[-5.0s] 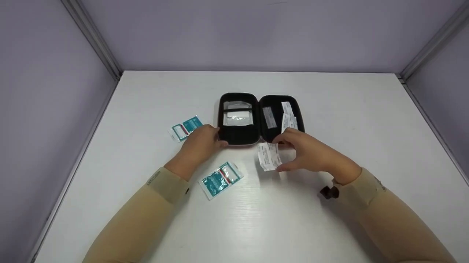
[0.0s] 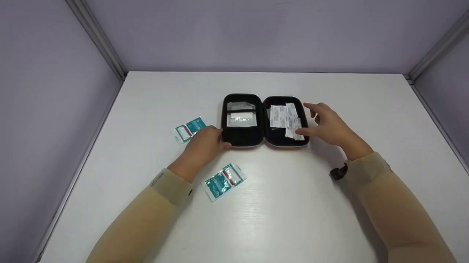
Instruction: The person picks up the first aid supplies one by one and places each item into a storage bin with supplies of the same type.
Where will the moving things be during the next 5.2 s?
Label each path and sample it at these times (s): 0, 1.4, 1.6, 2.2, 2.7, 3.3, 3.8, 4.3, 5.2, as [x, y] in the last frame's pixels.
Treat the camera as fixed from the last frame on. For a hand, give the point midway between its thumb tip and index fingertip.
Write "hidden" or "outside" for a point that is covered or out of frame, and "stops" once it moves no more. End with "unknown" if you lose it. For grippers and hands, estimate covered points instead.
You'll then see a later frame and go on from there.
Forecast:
teal and white sachet: [224, 181] [224, 181] [224, 181] [224, 181] [224, 181] [224, 181] [224, 180] [225, 178] [224, 170]
left hand: [228, 139] [228, 139] [229, 139] [227, 140] [218, 141] [221, 161] [222, 174] [221, 179] [221, 172]
right hand: [299, 117] [300, 132] stops

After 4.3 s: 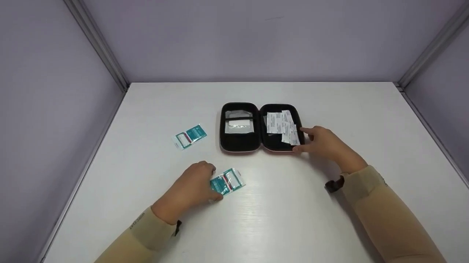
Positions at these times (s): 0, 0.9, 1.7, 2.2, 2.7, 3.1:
teal and white sachet: [224, 183] [222, 175] [224, 160] [225, 149] [225, 140] [230, 132]
left hand: [220, 184] [220, 177] [220, 163] [220, 152] [222, 141] [226, 133]

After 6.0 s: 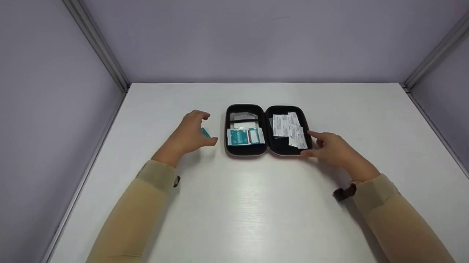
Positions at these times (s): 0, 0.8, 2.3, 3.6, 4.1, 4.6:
teal and white sachet: [199, 135] [199, 135] [195, 138] [199, 131] [217, 126] [230, 124]
left hand: [214, 127] [196, 134] [190, 142] [194, 134] [211, 129] [223, 125]

